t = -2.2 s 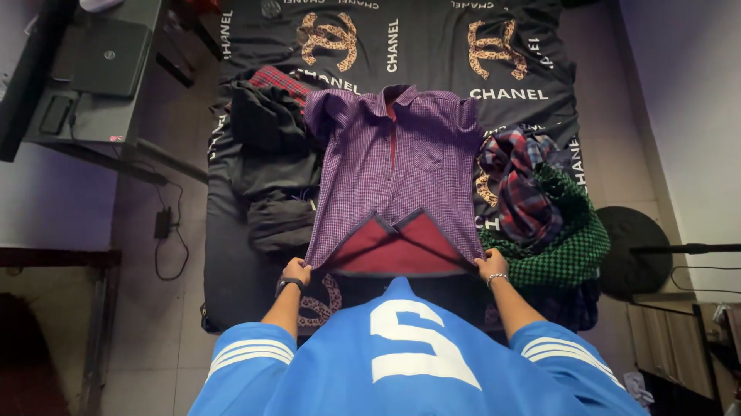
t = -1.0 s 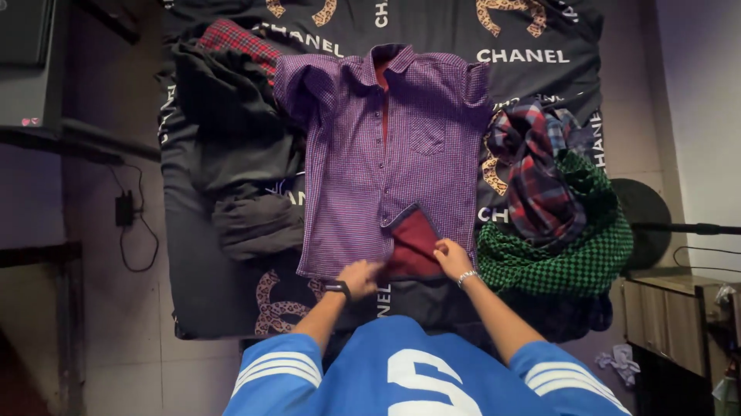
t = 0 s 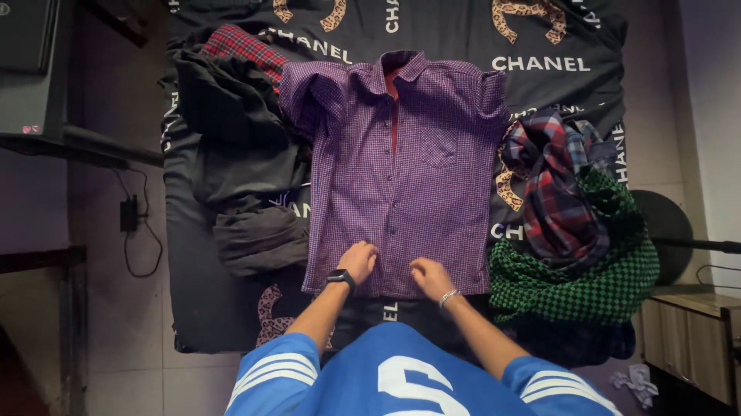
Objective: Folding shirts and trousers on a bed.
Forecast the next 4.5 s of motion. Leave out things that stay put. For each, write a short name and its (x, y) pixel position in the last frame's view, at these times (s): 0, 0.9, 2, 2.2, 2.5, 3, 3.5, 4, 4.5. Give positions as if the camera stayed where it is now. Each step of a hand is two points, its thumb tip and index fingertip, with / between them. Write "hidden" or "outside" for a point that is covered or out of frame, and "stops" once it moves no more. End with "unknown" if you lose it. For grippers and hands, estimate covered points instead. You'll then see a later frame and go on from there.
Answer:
purple checked shirt: (397, 173) (403, 153) (397, 152) stops
left hand: (375, 257)/(376, 253) (393, 173)/(391, 164) (390, 169)/(392, 170) (389, 168)/(392, 171) (390, 168)/(390, 169) (387, 170)/(387, 168) stops
right hand: (413, 270)/(411, 263) (402, 168)/(408, 163) (397, 167)/(394, 165) (395, 168)/(394, 166) (391, 167)/(394, 166) (390, 164)/(396, 166) (389, 164)/(392, 165) (388, 166)/(392, 166) (390, 168)/(398, 166)

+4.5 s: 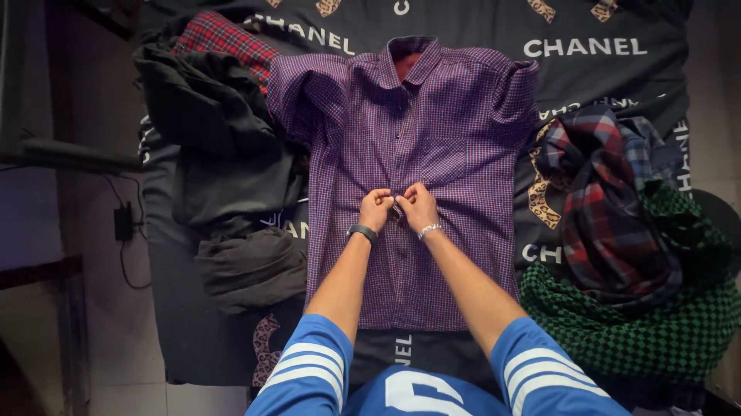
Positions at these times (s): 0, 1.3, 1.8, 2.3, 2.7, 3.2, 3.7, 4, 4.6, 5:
purple checked shirt: (405, 176) (420, 303) (403, 199) (423, 84) (404, 238) (419, 209) (416, 252) (416, 244) (417, 247) (426, 228)
left hand: (391, 198)/(390, 191) (238, 345)/(267, 321) outside/(17, 169) outside (315, 329)/(314, 317) (227, 243)/(236, 231) (322, 331)/(318, 319) (322, 349)/(315, 330) (336, 341)/(335, 332) (373, 293)/(374, 285)
right hand: (398, 198)/(407, 197) (609, 338)/(598, 336) outside outside (495, 287)/(503, 293) (670, 243)/(696, 210) (533, 328)/(530, 309) (524, 324)/(523, 304) (519, 336)/(520, 328) (499, 316)/(499, 307)

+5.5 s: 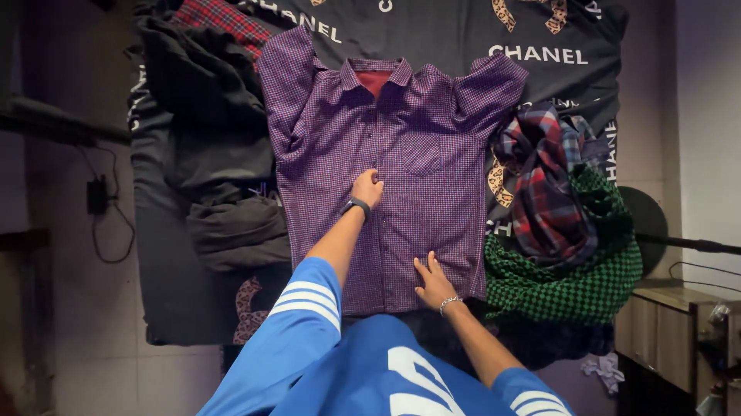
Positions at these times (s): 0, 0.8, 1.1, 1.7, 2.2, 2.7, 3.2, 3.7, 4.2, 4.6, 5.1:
purple checked shirt: (388, 183) (379, 175) (376, 174) (380, 174) (379, 174) (378, 175) (376, 173) stops
left hand: (382, 181)/(376, 172) (375, 176)/(380, 168) (372, 162)/(365, 156) (376, 165)/(375, 165) (373, 161)/(374, 161) (374, 159)/(374, 165) (369, 160)/(365, 156) (369, 151)/(361, 145) (366, 132)/(361, 130) (369, 134)/(368, 134) (371, 130)/(370, 128)
right hand: (416, 290)/(416, 259) (377, 156)/(387, 156) (381, 159)/(384, 159) (378, 155)/(379, 156) (378, 160)/(378, 158) (374, 163)/(377, 161) (375, 160)/(375, 160) (375, 157)/(381, 158) (371, 128)/(376, 130) (369, 132)/(382, 132) (379, 127)/(379, 123)

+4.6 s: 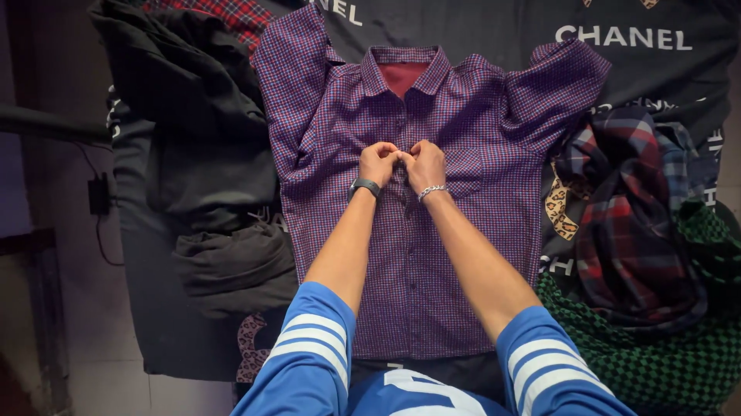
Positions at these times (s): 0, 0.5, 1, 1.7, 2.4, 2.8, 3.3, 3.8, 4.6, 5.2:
purple checked shirt: (406, 203) (410, 200) (407, 206) (405, 380) outside outside outside outside outside outside
left hand: (399, 153)/(398, 152) (402, 149)/(401, 146) (399, 155)/(399, 152) (405, 358)/(409, 347) outside outside/(380, 410) (378, 398)/(377, 367) outside/(392, 406) outside/(386, 409) (373, 401)/(374, 379)
right hand: (401, 155)/(415, 155) (412, 148)/(413, 142) (418, 154)/(414, 151) (426, 329)/(422, 322) outside/(398, 413) outside outside/(389, 408) (403, 403)/(407, 392) outside outside

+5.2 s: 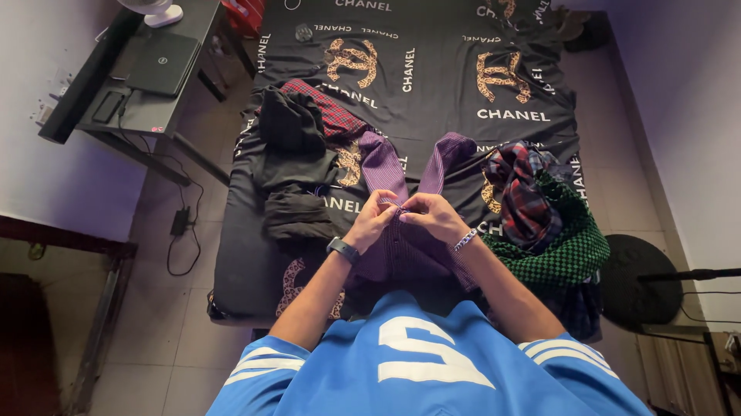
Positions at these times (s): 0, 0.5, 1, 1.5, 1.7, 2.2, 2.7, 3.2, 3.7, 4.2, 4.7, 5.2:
purple checked shirt: (403, 237) (406, 234) (408, 236) (411, 235) (410, 233) (409, 233) (407, 234) (409, 238) (412, 246) (410, 232) (421, 221) (415, 230)
left hand: (395, 207)/(395, 197) (398, 210)/(400, 205) (402, 210)/(402, 202) (399, 214)/(401, 209) (400, 215)/(403, 209) (400, 213)/(404, 207) (399, 212)/(404, 207) (405, 210)/(407, 205) (410, 219)/(411, 214) (400, 207)/(402, 194) (406, 196)/(406, 201) (408, 222)/(411, 210)
right hand: (404, 218)/(403, 210) (407, 209)/(406, 205) (410, 205)/(406, 203) (410, 205)/(405, 204) (410, 203)/(405, 204) (409, 202)/(406, 205) (407, 202)/(407, 204) (408, 198)/(408, 199) (411, 199)/(409, 210) (442, 187)/(435, 185) (458, 157)/(451, 149) (440, 172)/(442, 169)

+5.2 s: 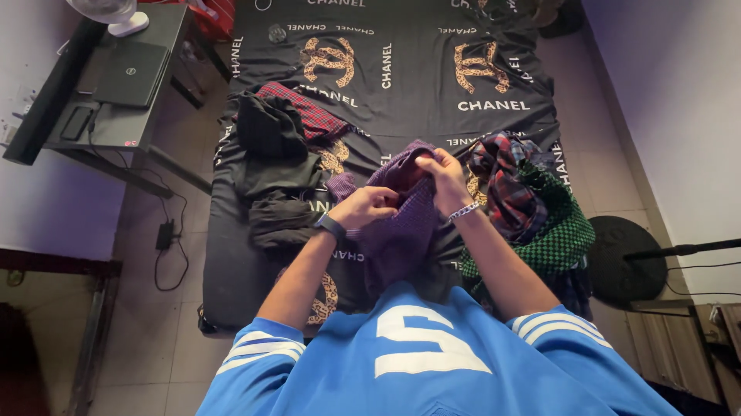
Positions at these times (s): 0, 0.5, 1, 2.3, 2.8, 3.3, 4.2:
purple checked shirt: (402, 220) (395, 220) (387, 219) (391, 219) (391, 219) (393, 222) (394, 232)
left hand: (394, 213)/(397, 200) (383, 182)/(377, 180) (386, 172)/(378, 167) (393, 175)/(396, 178) (399, 173)/(389, 168) (396, 172)/(388, 164) (417, 181)/(420, 170)
right hand: (422, 160)/(423, 157) (418, 166)/(417, 172) (432, 173)/(421, 172) (403, 187)/(401, 177) (400, 185)/(404, 177) (400, 185)/(402, 173) (410, 186)/(421, 181)

